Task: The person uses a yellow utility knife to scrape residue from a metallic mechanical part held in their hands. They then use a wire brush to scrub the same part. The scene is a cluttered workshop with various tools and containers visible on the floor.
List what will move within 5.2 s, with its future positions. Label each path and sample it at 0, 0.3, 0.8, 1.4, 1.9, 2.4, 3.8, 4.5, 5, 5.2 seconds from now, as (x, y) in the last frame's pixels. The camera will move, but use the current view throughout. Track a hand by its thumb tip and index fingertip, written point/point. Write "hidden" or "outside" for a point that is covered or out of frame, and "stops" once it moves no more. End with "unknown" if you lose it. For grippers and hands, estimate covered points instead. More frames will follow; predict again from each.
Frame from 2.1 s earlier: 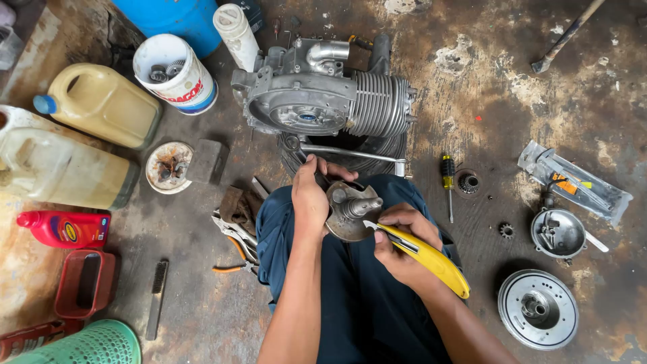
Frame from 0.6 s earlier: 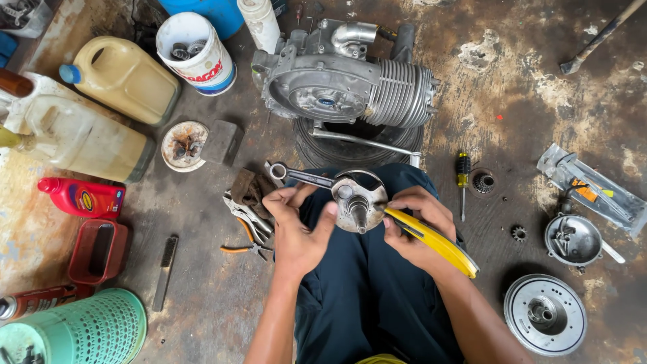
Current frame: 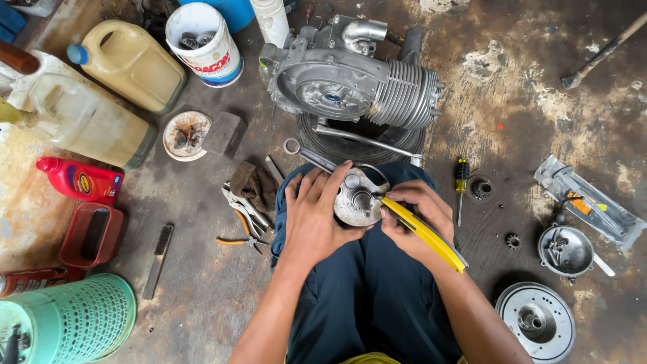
left hand: (365, 230)/(348, 162) (359, 230)/(356, 157) (360, 232)/(358, 160) (362, 231)/(358, 161) (368, 226)/(356, 158) (365, 228)/(358, 160) (371, 231)/(360, 171) stops
right hand: (385, 203)/(389, 197) (382, 208)/(388, 208) (386, 209)/(389, 212) (389, 202)/(391, 203) (385, 205)/(388, 206) (386, 204)/(395, 206) (384, 205)/(393, 207) (387, 206)/(397, 207) stops

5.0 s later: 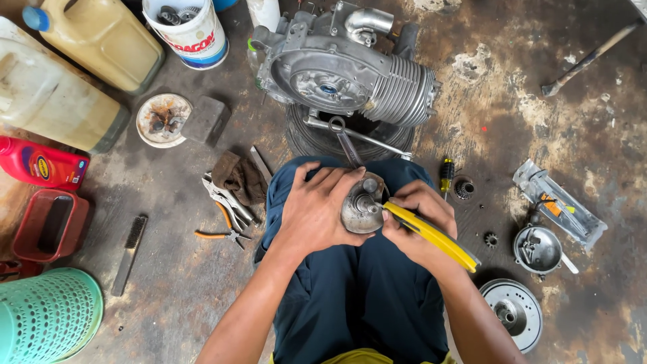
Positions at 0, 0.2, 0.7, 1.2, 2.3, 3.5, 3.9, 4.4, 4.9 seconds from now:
left hand: (362, 233)/(363, 171) (363, 232)/(362, 171) (364, 232)/(364, 171) (364, 232)/(362, 171) (362, 229)/(361, 169) (360, 238)/(372, 172) (367, 239)/(369, 182) (359, 239)/(375, 184) (358, 243)/(376, 186)
right hand: (386, 205)/(396, 209) (388, 205)/(400, 209) (388, 207)/(400, 209) (388, 207)/(401, 210) (382, 214)/(394, 217) (386, 215)/(402, 219) (384, 221)/(397, 222) (381, 219)/(396, 223) (385, 210)/(398, 217)

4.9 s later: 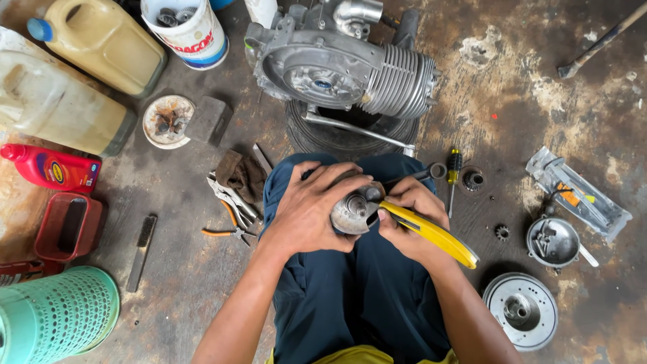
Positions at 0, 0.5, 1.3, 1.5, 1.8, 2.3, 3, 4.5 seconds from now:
yellow utility knife: (430, 233) (431, 235) (429, 234) (430, 235) (433, 240) (420, 257) stops
right hand: (380, 204)/(393, 210) (378, 208)/(393, 216) (379, 208)/(391, 212) (378, 207)/(392, 213) (385, 208)/(399, 213) (382, 215)/(393, 224) stops

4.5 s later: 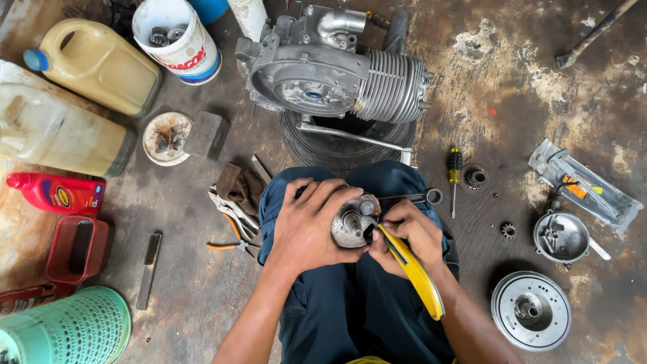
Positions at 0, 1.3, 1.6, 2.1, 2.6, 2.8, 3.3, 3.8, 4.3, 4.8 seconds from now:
yellow utility knife: (414, 270) (425, 262) (420, 268) (424, 262) (426, 265) (425, 266) (422, 272) (426, 266) (423, 272) (427, 267)
right hand: (376, 226)/(390, 237) (389, 222)/(398, 232) (380, 228)/(392, 237) (385, 221)/(398, 231) (390, 222)/(402, 233) (389, 223)/(401, 235) (380, 228)/(395, 240) (389, 222)/(400, 234) stops

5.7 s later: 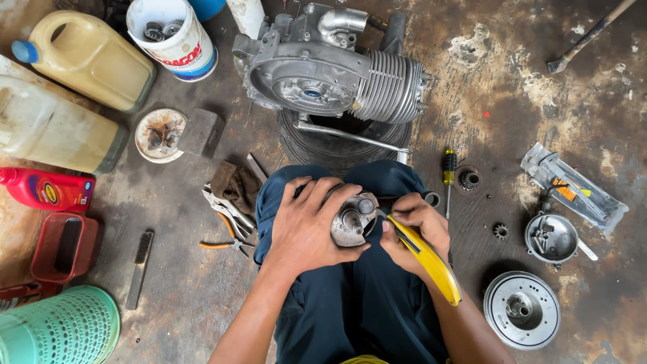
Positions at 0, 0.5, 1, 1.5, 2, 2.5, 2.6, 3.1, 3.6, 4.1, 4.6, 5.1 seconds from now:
yellow utility knife: (428, 259) (414, 269) (411, 270) (416, 269) (416, 262) (424, 253) (435, 243) (439, 237) (428, 250) (430, 245) (433, 237) (429, 244)
left hand: (359, 244)/(360, 188) (358, 246)/(359, 189) (358, 247)/(360, 190) (359, 248)/(362, 189) (359, 246)/(356, 178) (362, 243)/(357, 184) (362, 244)/(357, 184) (345, 248)/(357, 184) (351, 237)/(353, 177) (353, 237)/(354, 179) (355, 232)/(350, 180) (355, 232)/(348, 182)
right hand: (387, 220)/(400, 228) (374, 227)/(388, 238) (372, 228)/(386, 237) (370, 231)/(383, 238) (371, 227)/(386, 233) (374, 229)/(384, 227) (386, 226)/(392, 219) (388, 212)/(397, 203) (381, 219)/(391, 219) (380, 216)/(392, 217) (382, 213)/(394, 212) (381, 212)/(393, 218)

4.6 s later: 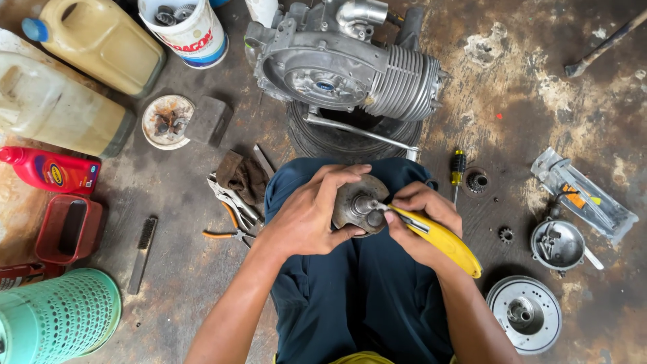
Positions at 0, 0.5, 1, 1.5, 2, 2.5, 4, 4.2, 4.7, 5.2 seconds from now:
yellow utility knife: (441, 239) (436, 245) (435, 250) (436, 252) (435, 251) (435, 249) (434, 259) (434, 260) (448, 265) (437, 269)
right hand: (389, 211)/(402, 211) (388, 211)/(400, 217) (388, 214)/(401, 219) (388, 216)/(400, 220) (386, 214)/(398, 218) (388, 213)/(398, 218) (394, 216)/(406, 225) (389, 218)/(400, 225) (404, 220)/(416, 229) (401, 222)/(411, 233)

